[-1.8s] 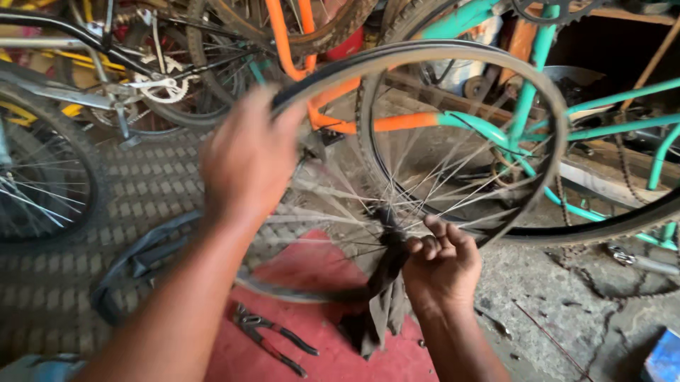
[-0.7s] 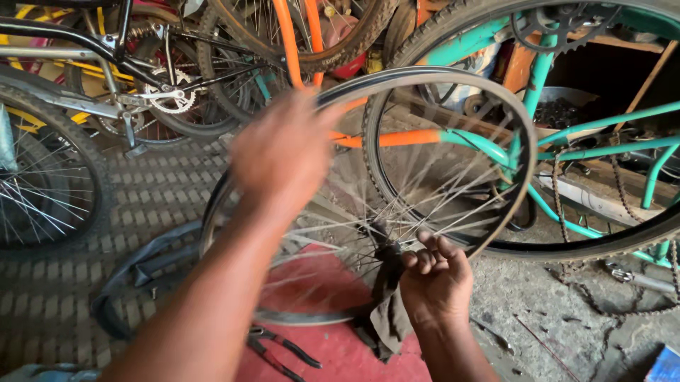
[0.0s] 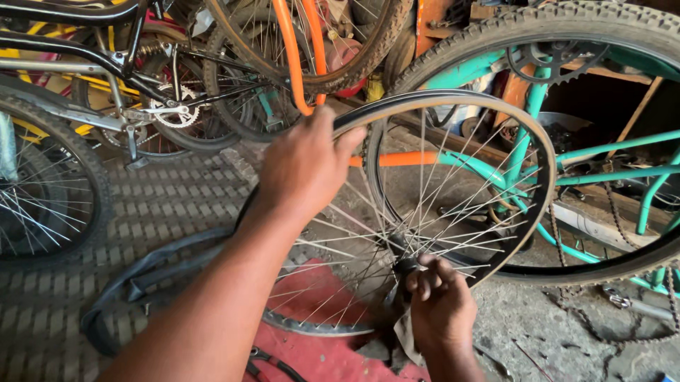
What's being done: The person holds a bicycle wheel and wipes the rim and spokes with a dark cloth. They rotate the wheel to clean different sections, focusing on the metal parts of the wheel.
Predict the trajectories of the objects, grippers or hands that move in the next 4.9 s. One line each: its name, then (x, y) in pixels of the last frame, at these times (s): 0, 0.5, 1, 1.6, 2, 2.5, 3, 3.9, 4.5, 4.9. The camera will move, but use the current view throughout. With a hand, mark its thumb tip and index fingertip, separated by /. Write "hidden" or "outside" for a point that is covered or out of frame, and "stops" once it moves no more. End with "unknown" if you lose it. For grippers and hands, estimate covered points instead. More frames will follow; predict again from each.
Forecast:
bare spoked bicycle wheel: (395, 231) (407, 194) (386, 222) (373, 232) (375, 232) (373, 231) (371, 232) (371, 233) (376, 234) (368, 235)
dark cloth rag: (397, 324) (383, 288) (385, 306) (383, 307) (385, 318) (411, 317) (389, 308) (403, 308) (387, 294) (374, 297)
left hand: (362, 130)/(327, 125) (192, 208)/(230, 197) (389, 94)/(350, 105) (380, 110)/(349, 110) (383, 107)/(353, 105) (382, 108)/(351, 106) (380, 110)/(351, 111) (383, 109)/(352, 108) (397, 113)/(366, 110) (369, 116)/(340, 110)
right hand: (448, 263)/(432, 261) (463, 247)/(451, 249) (437, 265)/(425, 267) (411, 288)/(401, 299) (420, 302)/(411, 301) (452, 304)/(438, 297) (364, 329)/(370, 318) (347, 338)/(365, 307) (379, 333)/(384, 317) (356, 319)/(363, 323)

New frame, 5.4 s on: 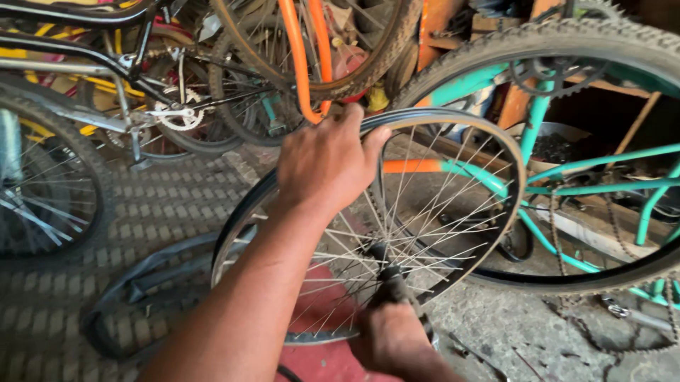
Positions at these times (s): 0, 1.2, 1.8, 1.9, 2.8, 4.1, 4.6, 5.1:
bare spoked bicycle wheel: (376, 242) (367, 237) (361, 247) (361, 248) (357, 249) (354, 248) (369, 206) (411, 181)
dark cloth rag: (389, 297) (372, 316) (373, 333) (365, 347) (373, 327) (367, 326) (372, 302) (402, 235)
left hand: (386, 127)/(355, 120) (393, 110)/(346, 125) (388, 124)/(357, 124) (388, 123)/(357, 125) (386, 120)/(351, 124) (379, 121)/(350, 118) (210, 151)/(204, 142) (188, 179)/(236, 194)
right hand: (358, 331)/(367, 328) (428, 268)/(416, 277) (407, 305)/(404, 314) (392, 311)/(395, 315) (378, 315)/(387, 302) (380, 345)/(378, 332) (429, 266)/(416, 265) (451, 243)/(437, 234)

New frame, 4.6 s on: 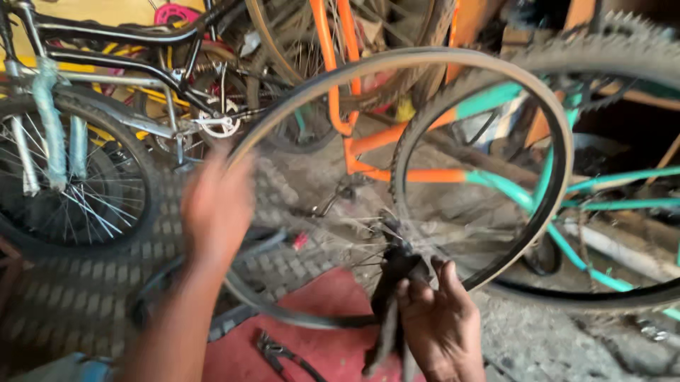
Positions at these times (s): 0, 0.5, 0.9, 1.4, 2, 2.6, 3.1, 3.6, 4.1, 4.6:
bare spoked bicycle wheel: (393, 212) (435, 190) (405, 230) (343, 266) (340, 273) (363, 270) (345, 256) (336, 258) (340, 252) (346, 251)
dark cloth rag: (393, 306) (424, 241) (403, 269) (361, 310) (404, 348) (569, 330) (570, 321) (408, 340) (382, 336) (394, 360)
left hand: (252, 157)/(246, 149) (228, 181)/(268, 197) (337, 77)/(321, 98) (348, 144)/(328, 136) (337, 143)/(324, 149) (367, 116)/(351, 137) (337, 140)/(331, 127) (334, 129)/(323, 119) (350, 120)/(334, 120) (371, 114)/(352, 119)
right hand: (450, 274)/(437, 272) (474, 252)/(459, 242) (436, 279)/(430, 269) (375, 302)/(374, 303) (447, 297)/(450, 292) (640, 212)/(652, 200) (658, 226)/(674, 200) (413, 300)/(422, 287) (385, 293)/(385, 279) (390, 319)/(377, 290)

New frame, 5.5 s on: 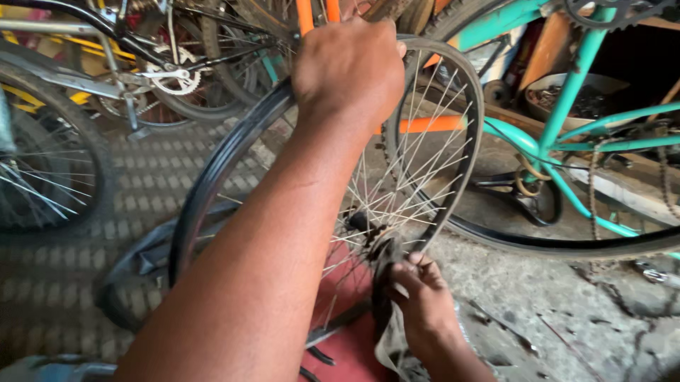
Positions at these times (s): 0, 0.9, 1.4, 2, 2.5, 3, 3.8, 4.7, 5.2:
bare spoked bicycle wheel: (348, 212) (346, 217) (340, 216) (368, 187) (390, 179) (369, 196) (330, 224) (230, 283) (230, 283)
dark cloth rag: (389, 313) (388, 344) (404, 349) (358, 315) (357, 300) (376, 310) (396, 329) (410, 327) (408, 304)
left hand: (397, 44)/(379, 52) (393, 49)/(369, 58) (374, 51)/(348, 56) (172, 191)/(173, 193) (398, 61)/outside (290, 111)/(256, 97) (272, 115)/(239, 112) (102, 346)/(106, 365) unknown
right hand: (399, 268)/(412, 257) (383, 275)/(384, 252) (390, 273)/(383, 249) (376, 259)/(376, 243) (375, 251)/(374, 232) (395, 249)/(396, 225) (389, 349)/(399, 312) (395, 353)/(404, 340) (418, 265)/(422, 257)

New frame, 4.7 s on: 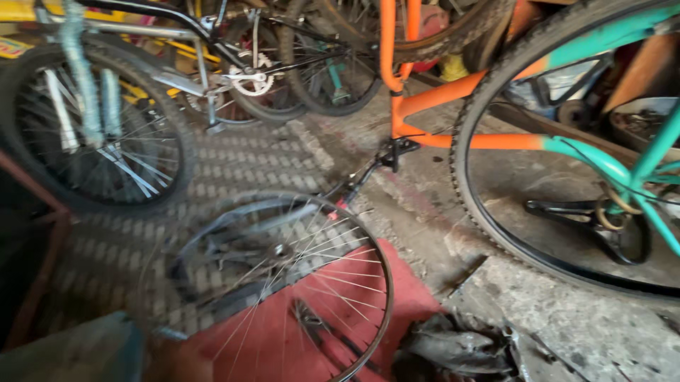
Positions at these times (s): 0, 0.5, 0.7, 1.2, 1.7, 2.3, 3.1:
dark cloth rag: (455, 350) (457, 325) (488, 288) (582, 284) (628, 281) outside outside
thin dark screwdriver: (466, 278) (466, 278) (466, 278) (466, 278) (466, 278) (449, 286) (548, 169)
right hand: (436, 374)/(447, 363) (472, 286)/(477, 278) (520, 239)/(523, 234) (668, 186)/outside outside outside outside

